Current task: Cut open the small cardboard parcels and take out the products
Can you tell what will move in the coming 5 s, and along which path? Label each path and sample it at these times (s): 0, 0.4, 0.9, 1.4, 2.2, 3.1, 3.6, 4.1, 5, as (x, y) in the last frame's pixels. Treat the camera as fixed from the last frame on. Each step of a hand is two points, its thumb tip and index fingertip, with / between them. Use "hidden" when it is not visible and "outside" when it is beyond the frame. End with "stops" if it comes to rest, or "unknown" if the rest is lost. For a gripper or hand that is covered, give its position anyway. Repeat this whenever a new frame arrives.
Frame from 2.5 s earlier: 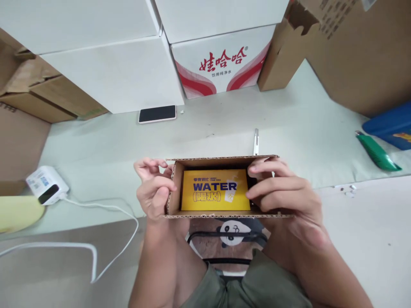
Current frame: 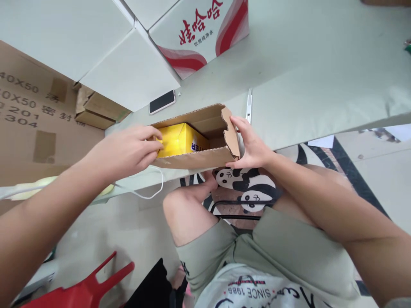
narrow brown cardboard parcel with notched flaps: (196, 139) (198, 140) (199, 130) (194, 124) (206, 82) (197, 71) stops
yellow WATER product box: (181, 140) (188, 136) (189, 125) (170, 119) (140, 110) (207, 136) (201, 142) (188, 137) (141, 76)
left hand: (162, 153)/(160, 154) (190, 138)/(165, 146) (182, 123)/(166, 107) unknown
right hand: (226, 170)/(224, 117) (224, 172)/(225, 121) (220, 157)/(231, 116) (214, 142)/(215, 103) (214, 122)/(241, 78) (199, 155)/(210, 114) (196, 164)/(205, 116) (187, 158)/(190, 124) (133, 88)/(145, 79)

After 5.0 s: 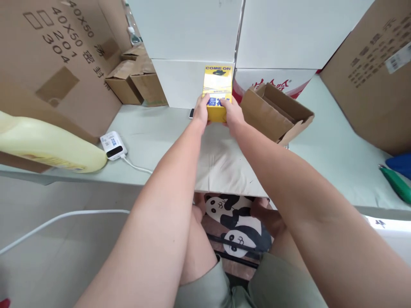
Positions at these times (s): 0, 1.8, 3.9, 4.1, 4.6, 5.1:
narrow brown cardboard parcel with notched flaps: (275, 115) (275, 115) (322, 96) (321, 89) (314, 88) (314, 88)
yellow WATER product box: (218, 90) (306, 95) hidden hidden hidden hidden
left hand: (207, 88)/(211, 96) (252, 140)/(251, 153) (242, 136)/(244, 150) (242, 136)/(243, 150) (239, 135)/(242, 148) (217, 145)/(206, 152)
right hand: (217, 95)/(220, 94) (312, 98)/(312, 98) (345, 95)/(346, 96) (348, 94)/(341, 89) (322, 87)/(307, 96) (217, 102)/(216, 102)

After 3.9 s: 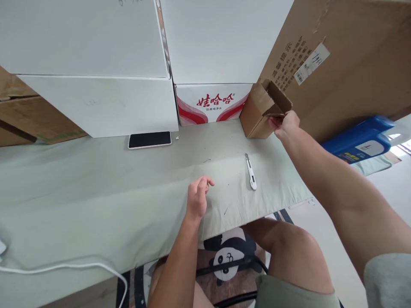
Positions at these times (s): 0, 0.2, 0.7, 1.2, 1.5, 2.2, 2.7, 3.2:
narrow brown cardboard parcel with notched flaps: (265, 111) (262, 104) (256, 104) stops
taped brown cardboard parcel: (45, 118) (45, 118) (45, 118) (45, 118) (45, 118) (32, 136) (184, 188) (211, 195)
left hand: (205, 176)/(212, 188) (205, 174)/(211, 186) (201, 173)/(208, 184) (178, 192)/(164, 210) (147, 201)/(131, 219) (118, 199)/(111, 224) (33, 237)/(47, 211) (166, 189)/(156, 173)
right hand: (280, 110)/(281, 111) (281, 108)/(275, 104) (262, 103)/(252, 111) (164, 133)/(163, 133) (51, 149)/(35, 140) (35, 152)/(27, 146) (230, 188)/(223, 176) (253, 188)/(248, 166)

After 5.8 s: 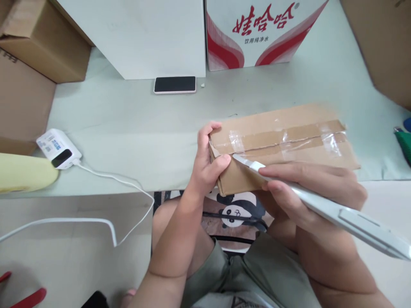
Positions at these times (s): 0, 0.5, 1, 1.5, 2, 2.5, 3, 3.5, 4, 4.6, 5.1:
taped brown cardboard parcel: (281, 147) (275, 150) (265, 149) (261, 149) (250, 154) (253, 148) (254, 159) (254, 157) (248, 155) (260, 154) (266, 152)
white utility knife: (321, 205) (331, 202) (369, 189) outside (305, 123) stops
pale blue and white product box: hidden hidden hidden hidden hidden (276, 161) (276, 161) (276, 161) (276, 161) (262, 164) (265, 165)
left hand: (230, 159)/(218, 126) (229, 160)/(217, 126) (231, 157)/(218, 126) (221, 155)/(211, 119) (210, 148)/(197, 124) (196, 132)/(202, 137) (214, 169)/(237, 179) (208, 182)/(235, 182) (228, 122)/(225, 137) (259, 131)/(215, 146) (274, 136)/(221, 135)
right hand: (262, 181)/(257, 176) (277, 177)/(269, 171) (327, 158)/(314, 159) outside unknown

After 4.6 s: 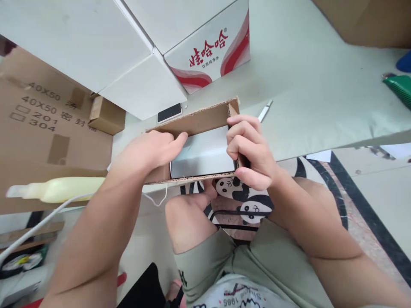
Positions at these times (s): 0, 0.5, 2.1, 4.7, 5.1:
taped brown cardboard parcel: (196, 147) (197, 145) (213, 130) (185, 97) (185, 97)
pale blue and white product box: (202, 153) (205, 153) (202, 129) (179, 162) (84, 120)
left hand: (188, 133)/(177, 149) (195, 134)/(181, 141) (182, 132)/(180, 108) (162, 199)/(163, 156) (119, 191)/(93, 133)
right hand: (233, 171)/(235, 161) (237, 174)/(239, 165) (239, 164)/(232, 155) (212, 166)/(211, 144) (176, 194)/(180, 113)

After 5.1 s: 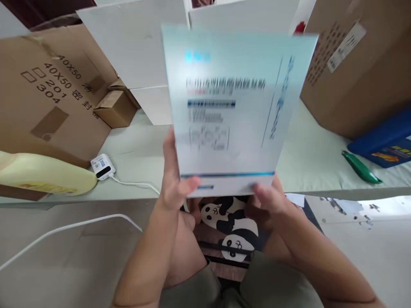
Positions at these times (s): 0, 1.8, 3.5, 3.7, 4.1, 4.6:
taped brown cardboard parcel: (219, 120) (219, 120) (291, 105) (289, 97) (282, 91) (274, 83)
pale blue and white product box: (232, 113) (276, 95) (255, 86) (255, 86) hidden hidden
left hand: (199, 172)/(186, 121) (230, 158)/(218, 165) (218, 154)/(207, 165) (219, 154)/(210, 164) (221, 150)/(213, 160) (220, 149)/(211, 157)
right hand: (249, 185)/(245, 130) (286, 96)/(282, 100) (320, 115)/(316, 106) (314, 98)/(305, 97) unknown

